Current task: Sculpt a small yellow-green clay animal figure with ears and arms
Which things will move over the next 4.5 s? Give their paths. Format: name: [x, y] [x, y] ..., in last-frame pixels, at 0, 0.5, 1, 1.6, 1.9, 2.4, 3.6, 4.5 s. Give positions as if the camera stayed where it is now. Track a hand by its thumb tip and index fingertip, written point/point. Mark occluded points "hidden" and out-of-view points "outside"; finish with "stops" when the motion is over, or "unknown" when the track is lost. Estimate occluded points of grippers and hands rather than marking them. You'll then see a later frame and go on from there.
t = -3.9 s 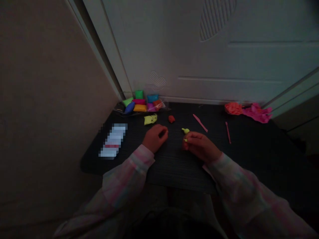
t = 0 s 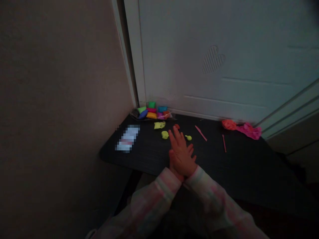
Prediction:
right hand: [166, 154]/[167, 134] [173, 160]/[172, 135] [172, 159]/[172, 138] [175, 147]/[176, 129] [176, 145]/[177, 129] [176, 145]/[177, 129] [173, 150]/[173, 132] [176, 161]/[174, 162]

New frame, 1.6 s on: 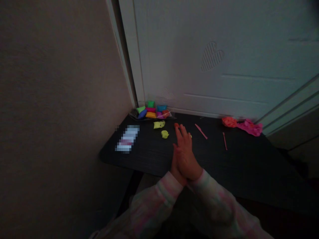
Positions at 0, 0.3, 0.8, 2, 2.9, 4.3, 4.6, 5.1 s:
left hand: [173, 145]/[183, 137] [172, 144]/[183, 136] [173, 145]/[184, 137] [172, 146]/[180, 137] [163, 142]/[178, 138] [152, 140]/[163, 138] stops
right hand: [175, 147]/[176, 128] [176, 145]/[177, 128] [176, 145]/[177, 129] [174, 150]/[173, 132] [177, 161]/[175, 161] [188, 169]/[183, 153] stops

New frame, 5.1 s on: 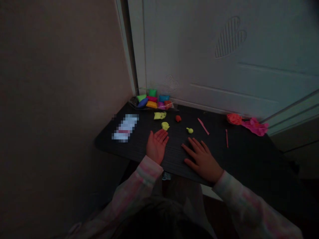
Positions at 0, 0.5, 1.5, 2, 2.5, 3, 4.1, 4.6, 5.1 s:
small yellow-green clay strip (ear piece): [183, 145] [182, 145] [181, 147] [181, 146] [181, 145] [182, 143] hidden [179, 144] [185, 126]
left hand: [152, 131]/[163, 129] [152, 131]/[163, 129] [152, 131]/[163, 130] [152, 131]/[163, 130] [152, 131]/[163, 130] [152, 131]/[163, 130] [153, 131]/[163, 131] [161, 133]/[164, 132] [184, 121]/[184, 126]
right hand: [185, 160]/[182, 146] [185, 161]/[182, 146] [182, 162]/[179, 147] [181, 160]/[179, 146] [182, 158]/[180, 144] [182, 157]/[182, 143] [181, 158]/[179, 144] [180, 147]/[180, 146] [187, 128]/[186, 128]

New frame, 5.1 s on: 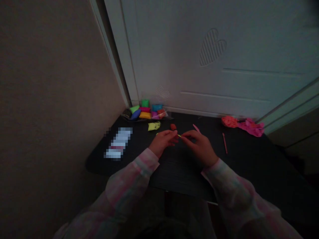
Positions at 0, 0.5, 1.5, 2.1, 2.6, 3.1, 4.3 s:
small yellow-green clay strip (ear piece): [179, 136] [184, 141] stops
left hand: [178, 132]/[178, 136] [183, 137]/[182, 137] [183, 141]/[183, 139] stops
right hand: [182, 139]/[181, 138] [186, 139]/[182, 142] [185, 143]/[184, 145] [186, 142]/[184, 142] [186, 142]/[185, 142] stops

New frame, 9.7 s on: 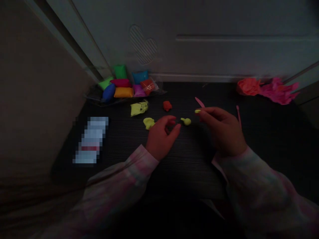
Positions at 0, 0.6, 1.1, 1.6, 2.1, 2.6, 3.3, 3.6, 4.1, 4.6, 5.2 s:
small yellow-green clay strip (ear piece): [198, 111] [194, 114] [195, 124] [194, 125] [195, 123] [194, 123] [193, 123] [195, 126] [194, 128] [194, 127] [192, 122]
left hand: [181, 126]/[177, 118] [188, 124]/[178, 108] [191, 136]/[183, 117] [192, 136]/[187, 119] [192, 137]/[187, 123] [191, 135]/[188, 122] [191, 134]/[187, 121] [190, 133]/[187, 122] [189, 134]/[187, 122] [189, 133]/[186, 122] [188, 131]/[184, 119]
right hand: [198, 114]/[197, 113] [197, 116]/[194, 115] [197, 126]/[194, 124] [195, 127]/[193, 125] [193, 127]/[192, 124] [193, 127]/[191, 124] [195, 124]/[191, 122] [194, 134]/[192, 120] [192, 134]/[189, 127] [192, 133]/[189, 127] [193, 129]/[190, 121]

